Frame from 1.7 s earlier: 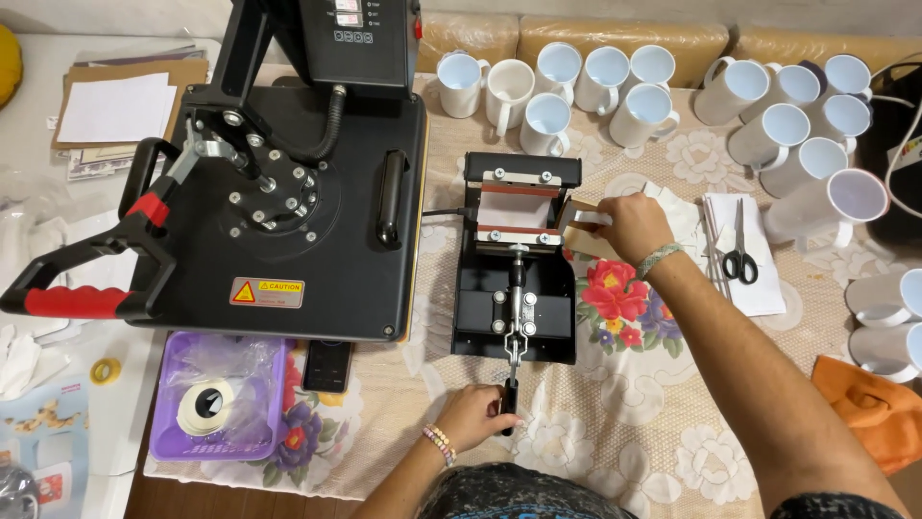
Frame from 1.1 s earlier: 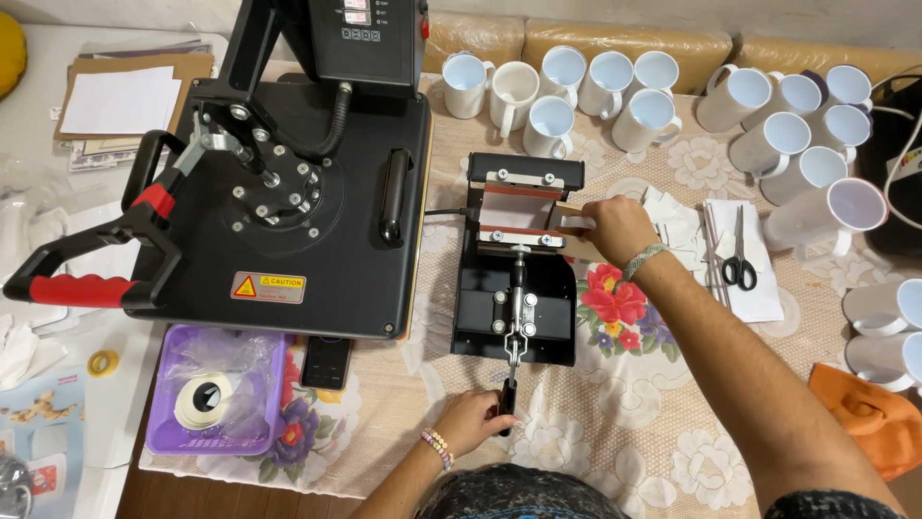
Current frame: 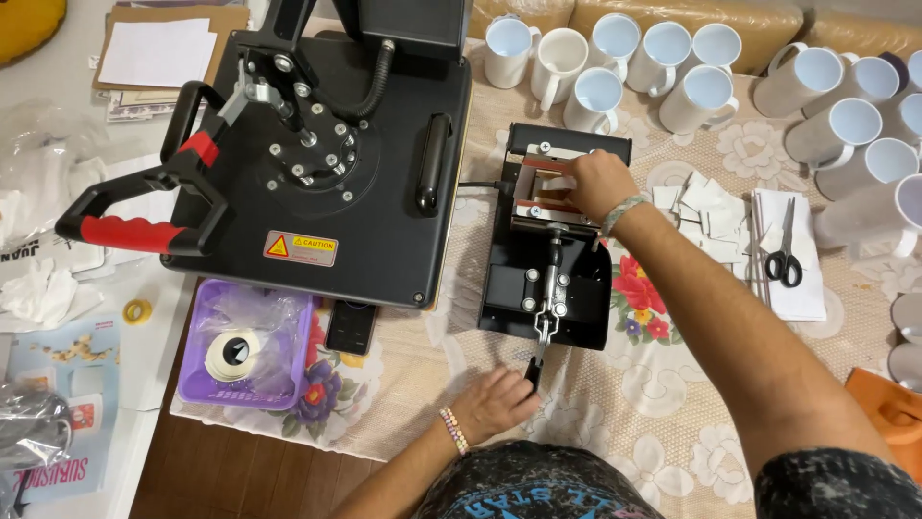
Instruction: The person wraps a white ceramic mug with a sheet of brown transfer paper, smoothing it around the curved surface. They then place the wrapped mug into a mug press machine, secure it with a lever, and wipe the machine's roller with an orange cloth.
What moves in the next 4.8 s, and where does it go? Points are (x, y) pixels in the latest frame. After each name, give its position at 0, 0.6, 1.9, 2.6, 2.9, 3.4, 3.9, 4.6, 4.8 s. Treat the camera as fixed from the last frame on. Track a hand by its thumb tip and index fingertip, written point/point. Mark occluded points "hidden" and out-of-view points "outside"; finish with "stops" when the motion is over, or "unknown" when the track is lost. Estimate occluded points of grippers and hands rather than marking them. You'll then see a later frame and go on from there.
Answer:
black mug press lever: (533, 376) (539, 366) (580, 259) (575, 208) (572, 228) stops
orange cloth: (889, 414) (889, 414) (889, 414) (889, 414) (889, 414) (889, 414) (889, 414) (889, 414) (916, 447)
left hand: (522, 392)/(535, 393) (523, 382)/(539, 395) (604, 275)/(591, 292) (596, 231)/(585, 232) (489, 66)/(453, 6) (484, 34)/outside (593, 264)/(569, 217) (672, 415)/(682, 412) (746, 448)/(751, 443)
right hand: (572, 190)/(567, 188) (572, 190)/(554, 179) (609, 162)/(607, 142) (645, 186)/(644, 165) (687, 252)/(688, 234) (731, 277)/(729, 263) (760, 362)/(773, 348) (794, 399)/(824, 377) (835, 411)/(843, 393)

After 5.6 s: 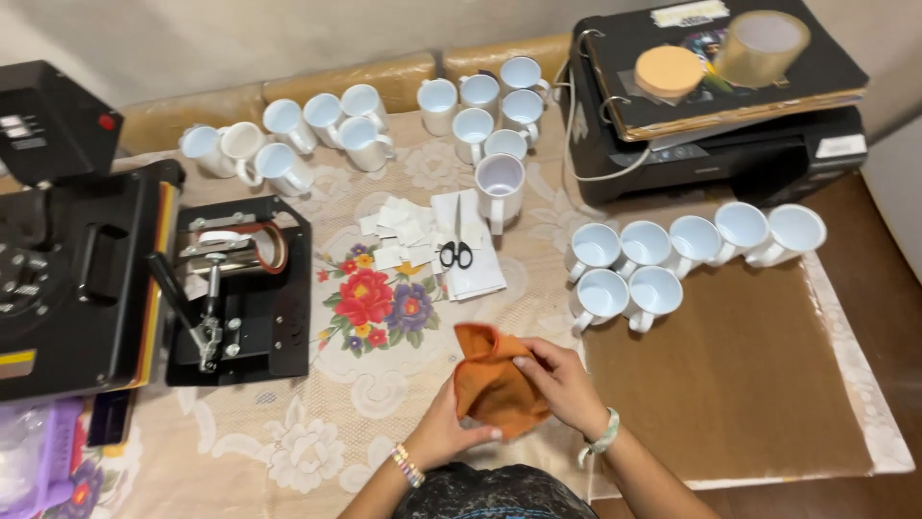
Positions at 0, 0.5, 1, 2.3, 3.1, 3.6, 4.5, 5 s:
orange cloth: (498, 382) (451, 377) (457, 374) (457, 374) (460, 379) (457, 381) (427, 392) (453, 391)
tall white mug: (500, 187) (499, 186) (504, 189) (396, 88) (395, 100) stops
left hand: (506, 432)/(487, 363) (423, 416)/(405, 384) (402, 416)/(394, 392) (385, 380)/(369, 344) (384, 379)/(369, 347) (380, 377)/(367, 344) (417, 405)/(424, 393) (445, 412)/(431, 368)
right hand: (518, 358)/(506, 347) (488, 220)/(500, 220) (503, 208)/(494, 217) (401, 97)/(396, 110) (429, 273)/(425, 278) (463, 349)/(469, 322) (440, 403)/(437, 376) (450, 412)/(447, 415)

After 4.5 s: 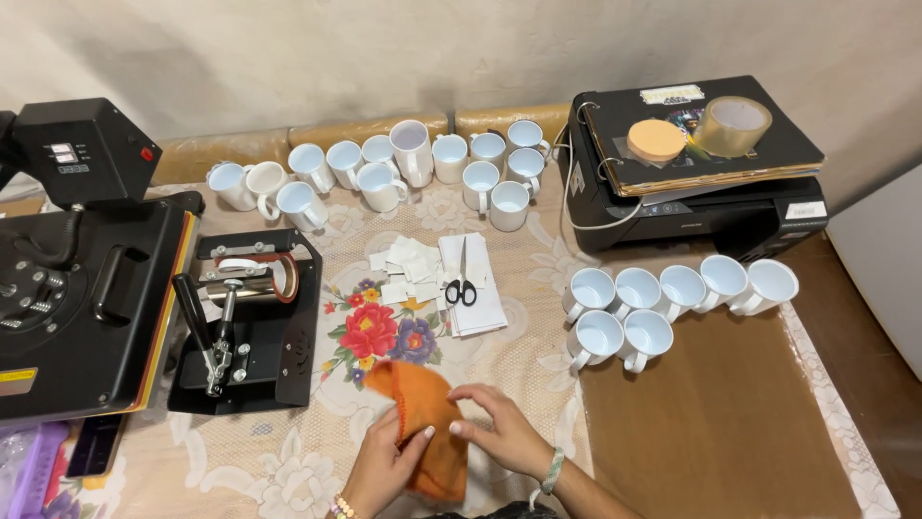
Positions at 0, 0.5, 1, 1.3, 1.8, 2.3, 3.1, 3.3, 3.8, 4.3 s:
orange cloth: (428, 425) (454, 426) (454, 433) (451, 420) (464, 435) (464, 416) (439, 449) (453, 430) (444, 430) (401, 425)
left hand: (428, 429)/(433, 419) (455, 436)/(441, 394) (446, 426)/(455, 406) (415, 412)/(425, 403) (451, 447)/(461, 444) (419, 441)/(407, 452) (437, 463)/(426, 462) (434, 465)/(422, 463) (386, 463)/(396, 435) (284, 478)/(300, 470)
right hand: (451, 426)/(447, 401) (459, 437)/(455, 441) (470, 430)/(451, 435) (488, 409)/(469, 402) (454, 458)/(442, 425) (484, 405)/(479, 381) (450, 449)/(448, 450) (442, 451)/(432, 447) (445, 437)/(442, 423) (401, 418)/(399, 409)

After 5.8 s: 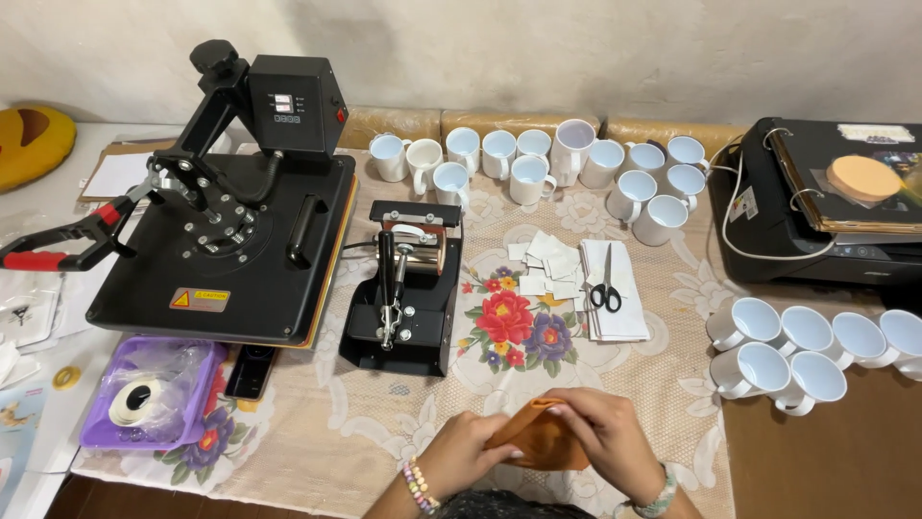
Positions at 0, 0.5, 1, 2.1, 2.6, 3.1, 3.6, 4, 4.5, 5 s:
orange cloth: (545, 435) (556, 382) (511, 389) (540, 417) (539, 432) (531, 430) (516, 386) (518, 412) (530, 393) (553, 401)
left hand: (520, 455)/(512, 446) (479, 393)/(468, 409) (516, 399)/(511, 406) (499, 444)/(498, 368) (498, 405)/(525, 391) (423, 388)/(501, 391) (459, 398)/(463, 378) (473, 403)/(481, 378) (469, 392)/(474, 378) (453, 394)/(459, 381)
right hand: (555, 407)/(541, 396) (647, 365)/(647, 353) (522, 435)/(513, 403) (586, 369)/(545, 369) (567, 376)/(540, 375) (585, 363)/(572, 370) (578, 385)/(564, 380) (573, 391)/(557, 362) (594, 375)/(579, 383) (576, 387)/(586, 379)

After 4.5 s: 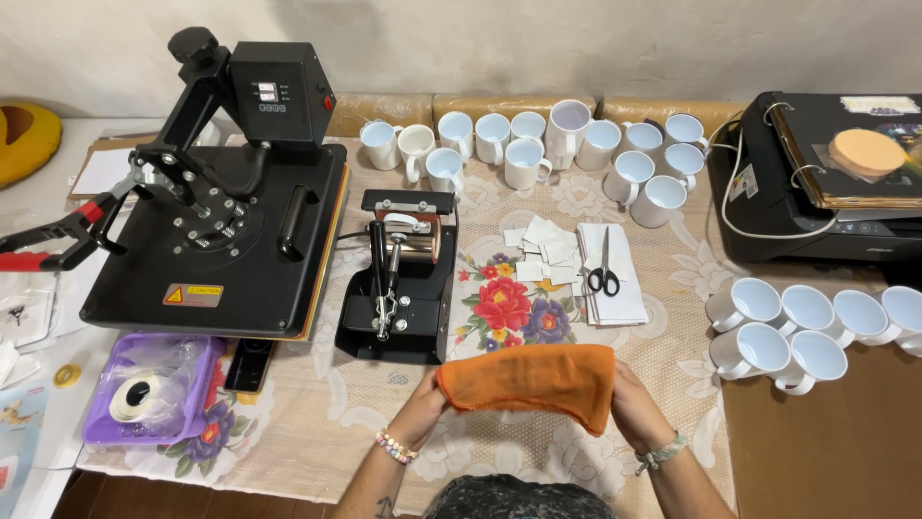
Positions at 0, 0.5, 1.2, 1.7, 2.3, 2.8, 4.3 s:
black mug press lever: (379, 252) (379, 252) (379, 252) (379, 252) (379, 252) (379, 252) (383, 230)
orange cloth: (527, 382) (551, 390) (586, 387) stops
black smartphone: (246, 365) (246, 365) (246, 365) (246, 366) (245, 382) (247, 384) (239, 363)
left hand: (466, 383)/(471, 369) (451, 386)/(457, 372) (316, 367)/(299, 374) (271, 382)/(211, 375) (260, 411)/(204, 406) (266, 415)/(210, 408) (395, 205)/(398, 220)
right hand: (591, 363)/(576, 371) (574, 375)/(583, 367) (536, 383)/(553, 386) (542, 381)/(560, 390) (545, 381)/(564, 392) (540, 382)/(565, 397) (537, 381)/(559, 393)

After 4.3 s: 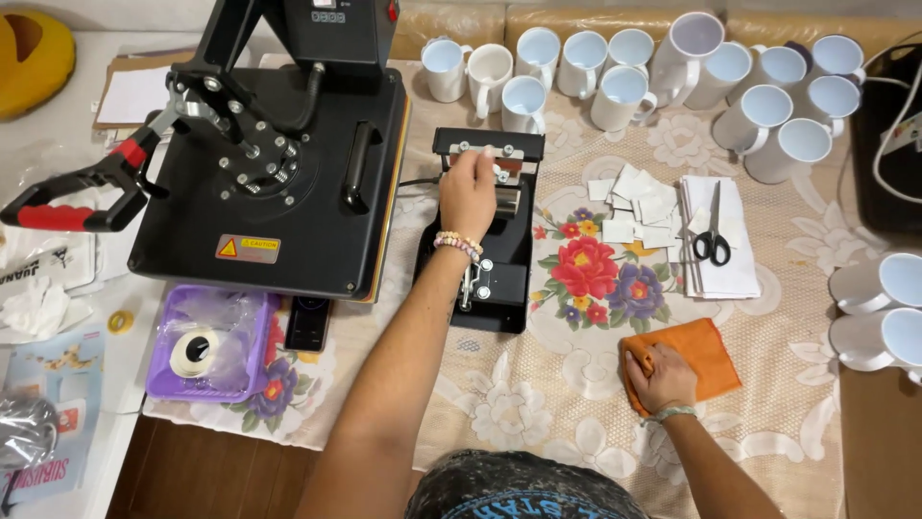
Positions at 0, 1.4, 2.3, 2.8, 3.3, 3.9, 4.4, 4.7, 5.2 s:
left hand: (492, 151)/(489, 170) (484, 169)/(482, 180) (480, 167)/(481, 191) (480, 166)/(481, 188) stops

